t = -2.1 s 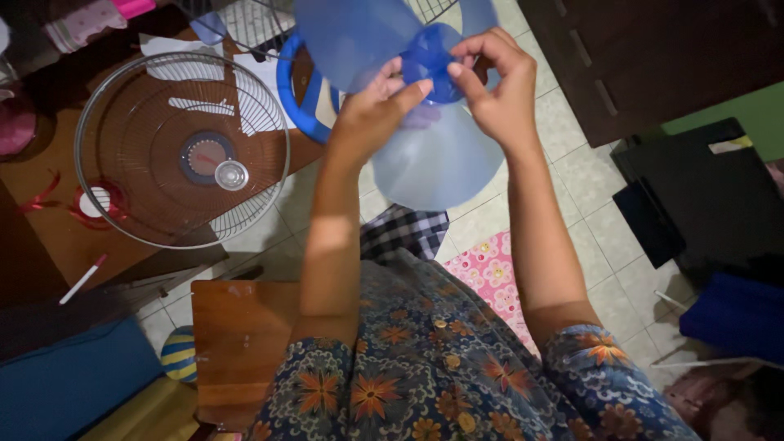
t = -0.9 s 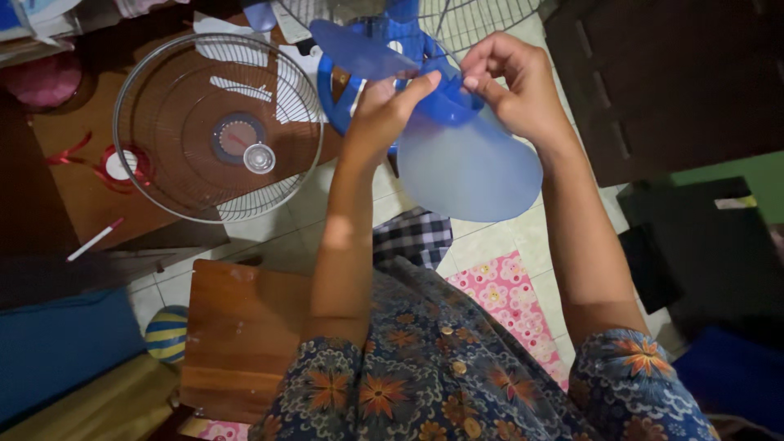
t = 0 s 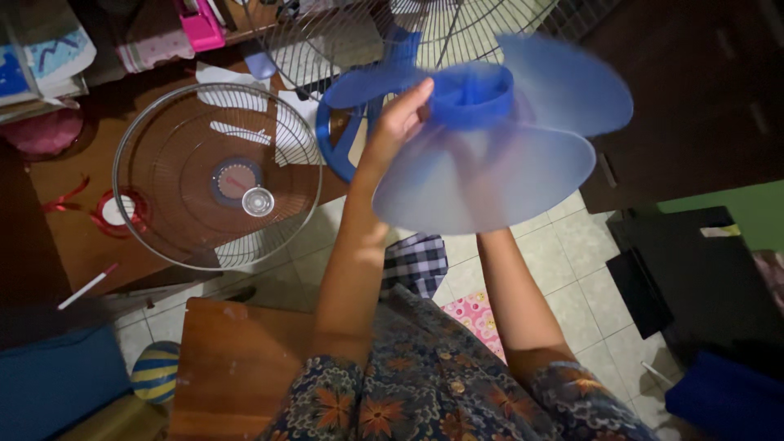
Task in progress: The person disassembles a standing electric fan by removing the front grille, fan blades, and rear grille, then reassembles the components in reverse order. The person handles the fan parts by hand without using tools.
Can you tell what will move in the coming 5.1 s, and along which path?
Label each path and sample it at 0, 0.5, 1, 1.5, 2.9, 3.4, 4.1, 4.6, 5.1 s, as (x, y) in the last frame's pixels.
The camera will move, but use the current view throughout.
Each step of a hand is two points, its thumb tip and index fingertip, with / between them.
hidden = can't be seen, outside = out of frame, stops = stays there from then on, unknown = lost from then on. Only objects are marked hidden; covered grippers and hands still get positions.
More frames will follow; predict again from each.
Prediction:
blue translucent fan blade: (470, 98) (470, 94) (476, 108) (483, 68) (520, 49) (514, 35) (517, 35) (508, 27) (488, 26)
left hand: (423, 82)/(437, 86) (422, 87)/(435, 95) (439, 120)/(444, 107) (452, 59)/(475, 30) outside outside outside (340, 30)/outside outside
right hand: (452, 138)/(477, 114) (436, 123)/(473, 94) (445, 129)/(485, 102) (449, 94)/(505, 60) (482, 73)/(577, 44) (472, 62)/(567, 31) (472, 58)/(566, 22) (461, 63)/(562, 12) (449, 55)/(540, 6)

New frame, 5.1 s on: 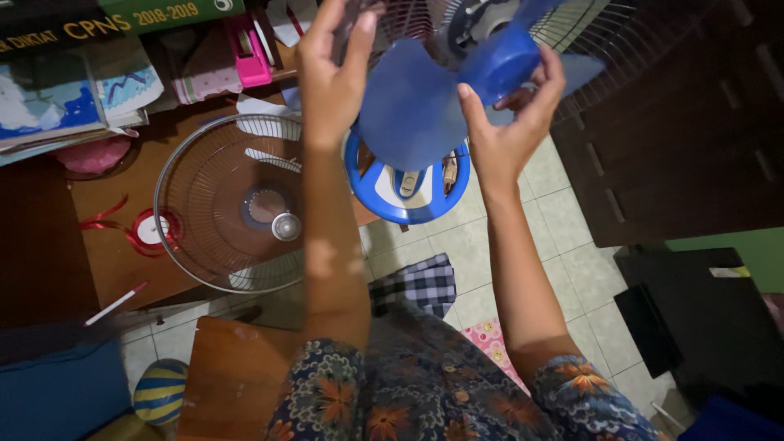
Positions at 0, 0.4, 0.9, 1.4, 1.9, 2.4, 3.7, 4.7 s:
blue translucent fan blade: (500, 66) (532, 105) (528, 100) (550, 104) (534, 99) (516, 69) (514, 35) (490, 38)
left hand: (368, 23)/outside (361, 42)/outside (354, 61)/(341, 9) (356, 70)/(344, 13) (359, 74)/(347, 9) (359, 65)/(346, 9) (348, 41)/outside (484, 46)/(445, 22)
right hand: (465, 89)/(544, 51) (508, 125)/(578, 95) (498, 124)/(576, 95) (512, 127)/(584, 113) (496, 113)/(585, 105) (481, 83)/(563, 66) (462, 68)/(557, 15) (639, 51)/(613, 26)

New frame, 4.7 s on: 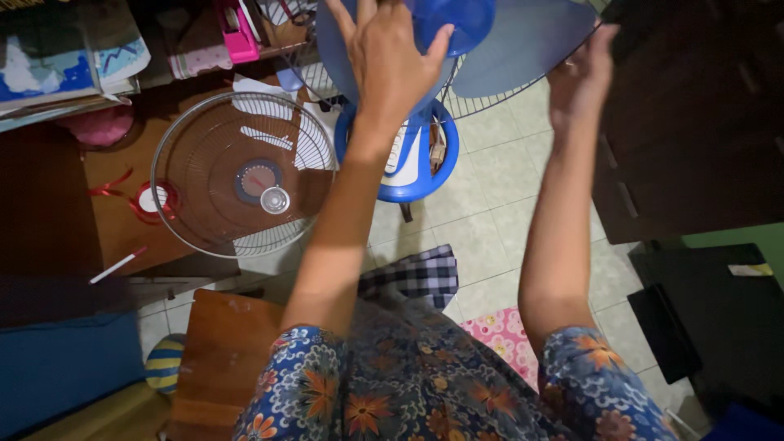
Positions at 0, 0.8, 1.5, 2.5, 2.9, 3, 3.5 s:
blue translucent fan blade: (451, 17) (437, 26) (436, 30) (445, 24) stops
left hand: (445, 25)/(405, 1) (436, 31)/outside (428, 43)/(354, 16) outside (278, 0)/outside outside outside
right hand: (610, 35)/(589, 10) (537, 48)/(578, 26) (472, 92)/(502, 78) (444, 40)/(437, 32) (435, 47)/(436, 38) (427, 53)/(439, 43) (408, 48)/(484, 2)

